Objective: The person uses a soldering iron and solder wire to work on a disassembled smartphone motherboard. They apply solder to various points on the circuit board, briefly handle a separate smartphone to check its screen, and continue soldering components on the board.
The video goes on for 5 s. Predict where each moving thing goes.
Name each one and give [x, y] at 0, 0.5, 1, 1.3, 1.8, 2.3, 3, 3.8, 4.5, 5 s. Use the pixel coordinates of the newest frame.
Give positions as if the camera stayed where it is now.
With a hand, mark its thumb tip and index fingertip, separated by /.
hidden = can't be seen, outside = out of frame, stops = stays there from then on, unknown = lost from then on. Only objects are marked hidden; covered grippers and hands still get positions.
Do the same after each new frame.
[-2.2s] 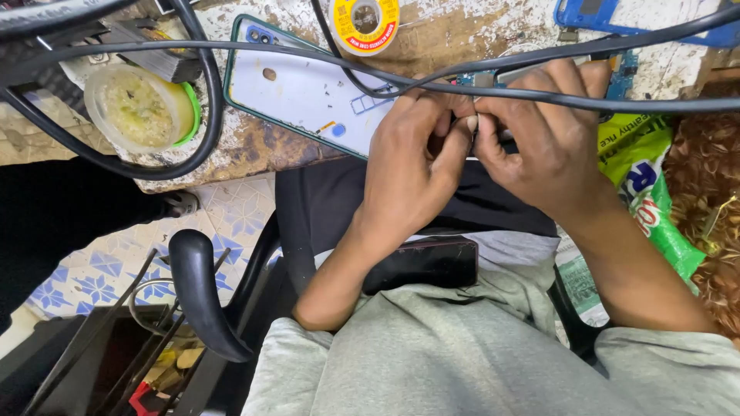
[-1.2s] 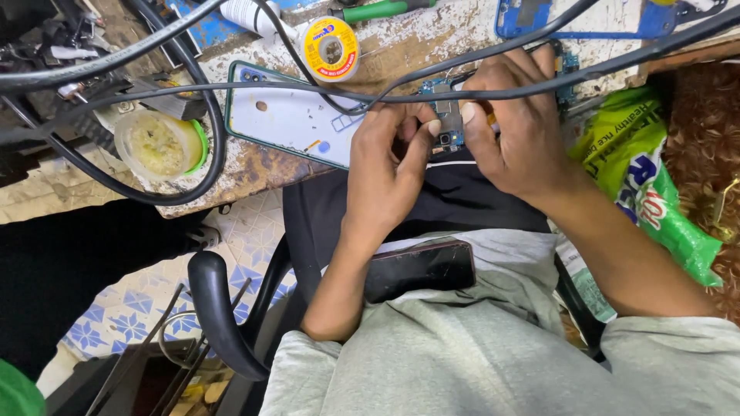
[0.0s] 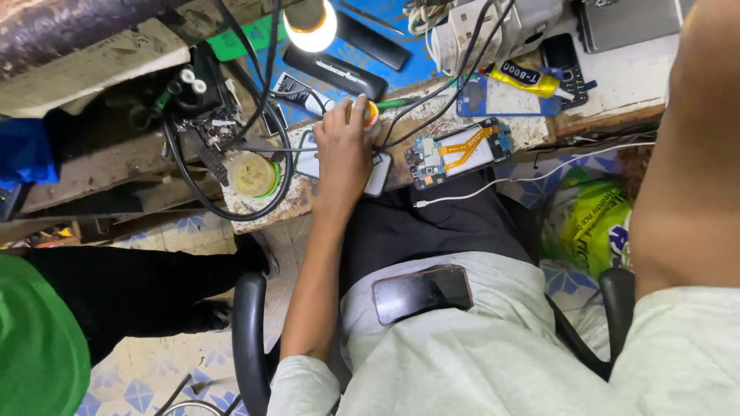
solder wire spool with yellow label: [367, 113] [371, 169] [404, 184] [401, 174] [407, 160] stops
soldering iron: hidden hidden hidden [550, 183] [519, 165] [519, 170] [513, 170] stops
left hand: [368, 142]/[361, 96] [392, 170]/[370, 148] [418, 180]/[415, 164] [411, 168]/[410, 162] [418, 154]/[415, 147] [418, 160]/[416, 150] stops

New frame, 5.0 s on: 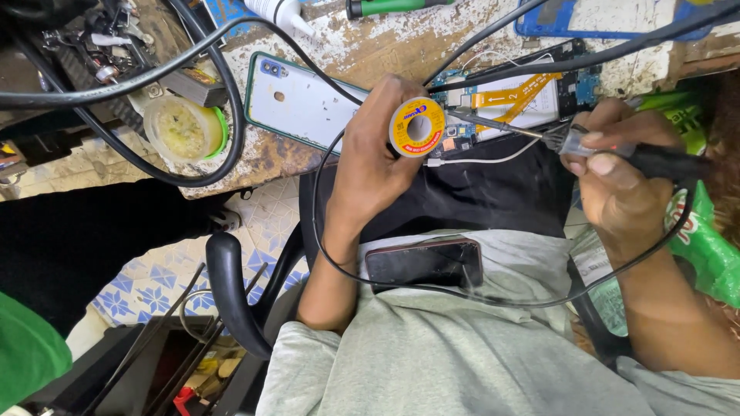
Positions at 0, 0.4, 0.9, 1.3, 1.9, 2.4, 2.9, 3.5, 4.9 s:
solder wire spool with yellow label: [417, 127] [417, 129] [361, 120] [364, 41] [350, 49] stops
soldering iron: [578, 141] [578, 142] [582, 140] [581, 141] [602, 138] [620, 137] [613, 140] [606, 143] [606, 145]
left hand: [429, 128]/[427, 113] [433, 128]/[427, 112] [398, 114]/[379, 96] [374, 47]/[356, 9] [353, 82]/[345, 40] [421, 133]/[415, 118] [420, 132]/[419, 129] [422, 135]/[429, 134] [439, 123]/[427, 126]
right hand: [596, 160]/[595, 147] [598, 161]/[595, 149] [603, 159]/[601, 144] [600, 160]/[599, 149] [628, 152]/[634, 141] [652, 155]/[653, 139] [649, 160]/[644, 142] [639, 161]/[634, 145] [642, 166]/[637, 151]

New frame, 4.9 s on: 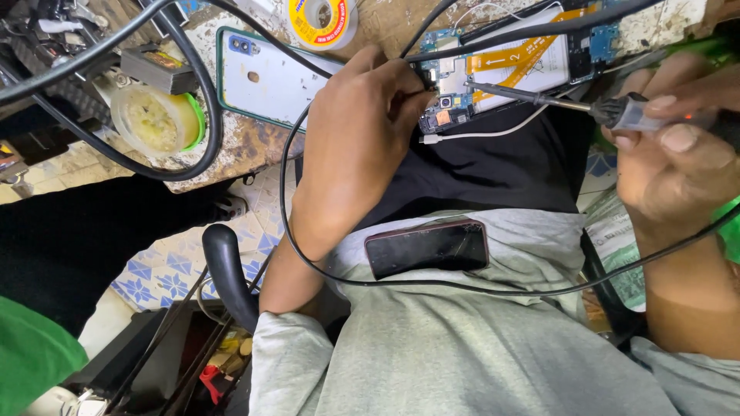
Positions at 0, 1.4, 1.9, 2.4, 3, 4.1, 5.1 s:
soldering iron: [624, 112] [628, 113] [629, 116] [626, 131] [628, 125] [632, 126] [619, 128]
left hand: [431, 98]/[417, 102] [427, 102]/[419, 99] [411, 94]/[406, 100] [421, 91]/[411, 106] [406, 101]/[401, 80] [409, 94]/[406, 97] [413, 106]/[417, 105]
right hand: [666, 135]/[662, 117] [670, 137]/[662, 118] [669, 139]/[661, 122] [672, 154]/[657, 133] [671, 147]/[661, 123] [673, 147]/[659, 131] [666, 148]/[654, 133]

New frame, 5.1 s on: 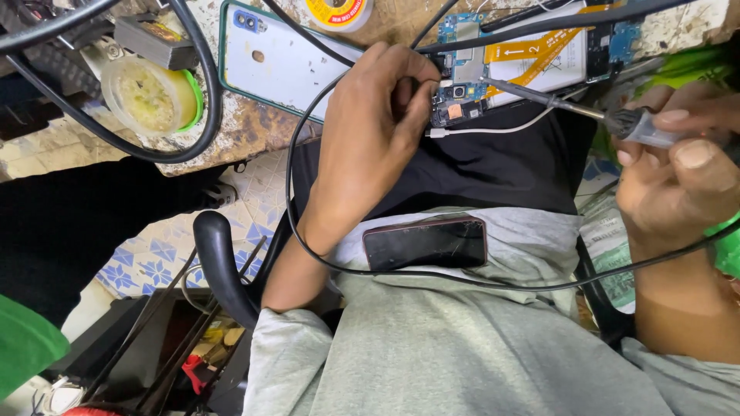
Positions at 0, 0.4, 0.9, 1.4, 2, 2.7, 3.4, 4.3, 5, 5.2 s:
soldering iron: [634, 125] [630, 125] [631, 126] [633, 129] [651, 132] [484, 65] [459, 63] [461, 63] [472, 62] [508, 71]
left hand: [427, 89]/[432, 89] [422, 93]/[434, 98] [417, 92]/[433, 74] [414, 88]/[413, 78] [415, 95]/[420, 85] [407, 91]/[415, 89] [406, 94]/[411, 101] [403, 96]/[411, 104] stops
right hand: [681, 146]/[669, 131] [677, 145]/[664, 131] [675, 147]/[661, 128] [680, 151]/[662, 132] [676, 179]/[645, 143] [469, 75]/[444, 75] [436, 80]/[432, 74] [438, 80]/[439, 74] [451, 93]/[448, 70] [481, 102]/[486, 80]

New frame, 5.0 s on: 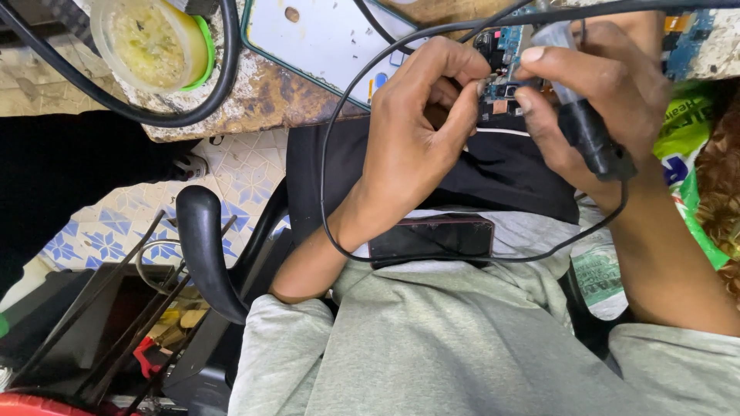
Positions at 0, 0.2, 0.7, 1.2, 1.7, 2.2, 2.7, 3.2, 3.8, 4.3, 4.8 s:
soldering iron: [558, 53] [590, 69] [631, 189] [604, 193] [598, 194] [605, 193] [617, 192] [631, 190] [632, 189] [639, 194] [623, 207]
left hand: [474, 84]/[483, 88] [473, 84]/[480, 93] [479, 86]/[488, 89] [491, 91]/[504, 67] [497, 80]/[507, 64] [492, 85]/[509, 66] [496, 83]/[512, 68] [501, 87]/[509, 79] [525, 65]/[510, 88] [521, 66]/[509, 88] [520, 71]/[507, 94]
right hand: [525, 85]/[529, 58] [551, 99]/[561, 76] [602, 237]/[609, 200] [578, 236]/[584, 206] [572, 234]/[581, 203] [577, 233]/[586, 207] [615, 240]/[602, 203] [618, 233]/[614, 199] [618, 228]/[616, 197] [619, 239]/[625, 207] [618, 249]/[603, 220]

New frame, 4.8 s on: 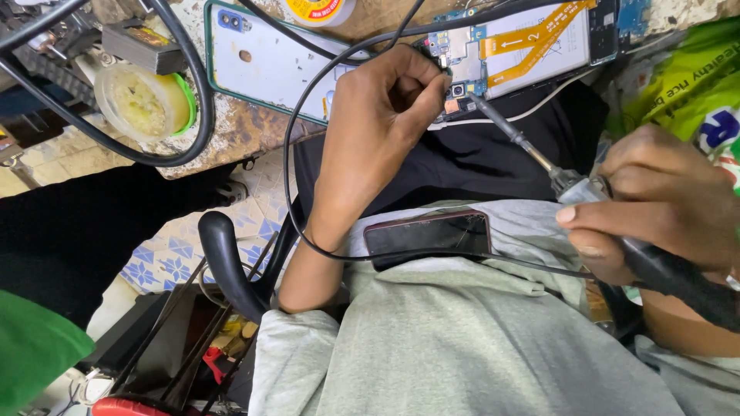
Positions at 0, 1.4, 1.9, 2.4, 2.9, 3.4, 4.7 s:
soldering iron: [580, 194] [521, 93] stops
left hand: [441, 82]/[434, 105] [452, 83]/[450, 106] [450, 84]/[450, 107] [451, 88]/[451, 103] [449, 95]/[456, 98] [448, 96]/[459, 98] [454, 93]/[461, 104]
right hand: [579, 237]/[563, 209] [447, 109]/[484, 96] [448, 104]/[484, 96] [450, 105]/[482, 94] [453, 104]/[480, 84] stops

